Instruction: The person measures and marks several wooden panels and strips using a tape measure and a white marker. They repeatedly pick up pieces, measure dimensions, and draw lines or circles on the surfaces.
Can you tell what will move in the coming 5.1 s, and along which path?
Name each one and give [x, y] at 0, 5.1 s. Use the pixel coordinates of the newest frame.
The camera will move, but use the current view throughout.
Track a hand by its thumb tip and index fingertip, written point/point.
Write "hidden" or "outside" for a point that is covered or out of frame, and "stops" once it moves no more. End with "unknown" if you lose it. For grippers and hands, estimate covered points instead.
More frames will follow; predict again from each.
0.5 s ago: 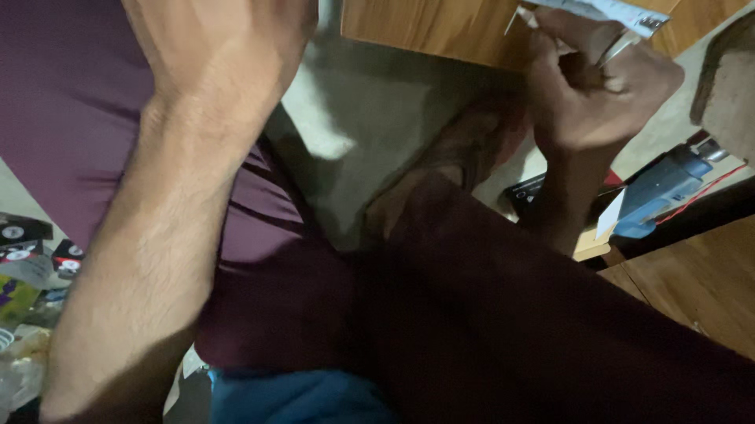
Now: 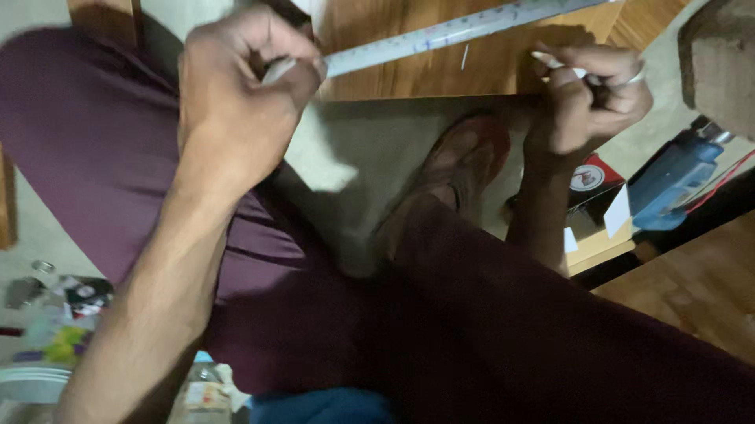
white marker: [559, 65] [520, 95]
right hand: [581, 66]/[573, 59] [525, 92]/[527, 104]

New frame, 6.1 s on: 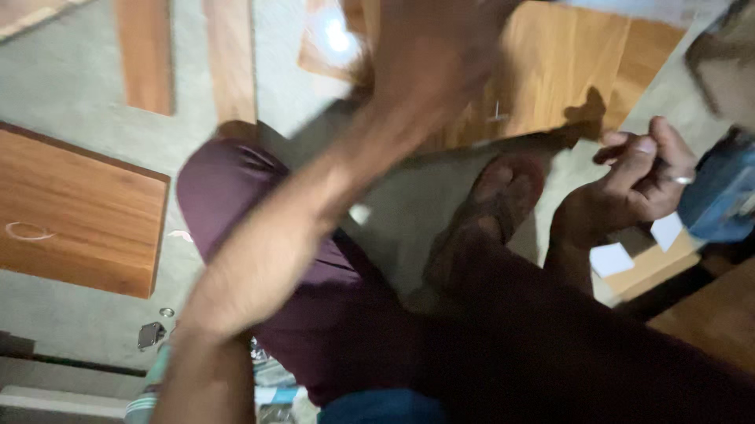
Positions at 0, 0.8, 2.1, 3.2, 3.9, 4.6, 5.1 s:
blue tape measure: hidden [310, 176] [25, 94] [141, 317] [144, 338] [91, 334] [206, 249]
white marker: [559, 82] [625, 6] [369, 42] [9, 230] outside [33, 208] [495, 161]
wooden panel with large oval and T mark: [554, 71] outside hidden outside stops
reddish wooden panel with small oval mark: [71, 214] [71, 214] [71, 214] [71, 214] [7, 247] outside outside
right hand: [646, 135]/[656, 123] [587, 14]/outside [344, 52]/[362, 11] [25, 267]/[17, 223] outside [130, 260]/[36, 205] [586, 179]/[597, 110]

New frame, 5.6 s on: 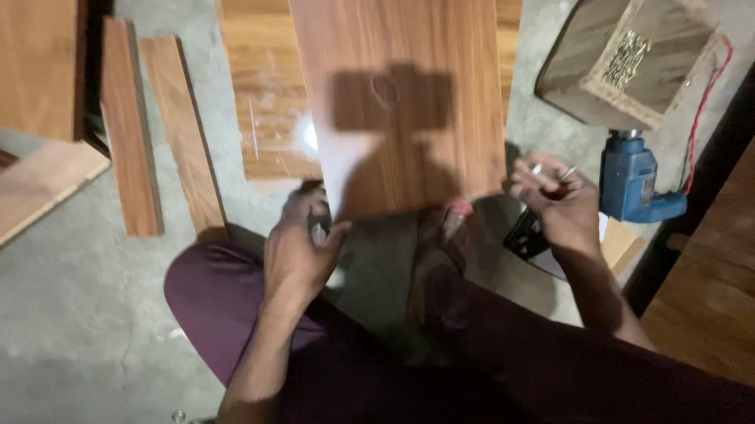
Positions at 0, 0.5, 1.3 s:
blue tape measure: [319, 218] [408, 198] [289, 152]
white marker: [537, 170] [428, 191] hidden
reddish wooden panel with small oval mark: [401, 94] [411, 109] [411, 109]
left hand: [345, 225]/[322, 199] [433, 206]/[414, 154] [294, 153]/[293, 145]
right hand: [516, 189]/[523, 160] [416, 209]/[418, 182] [535, 126]/[531, 124]

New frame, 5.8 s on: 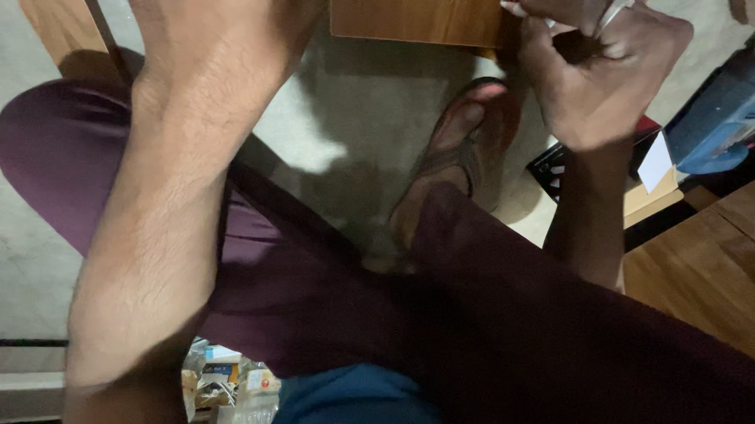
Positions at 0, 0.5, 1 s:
right hand: [554, 17]/[541, 22] [549, 6]/[535, 14] [673, 3]/outside

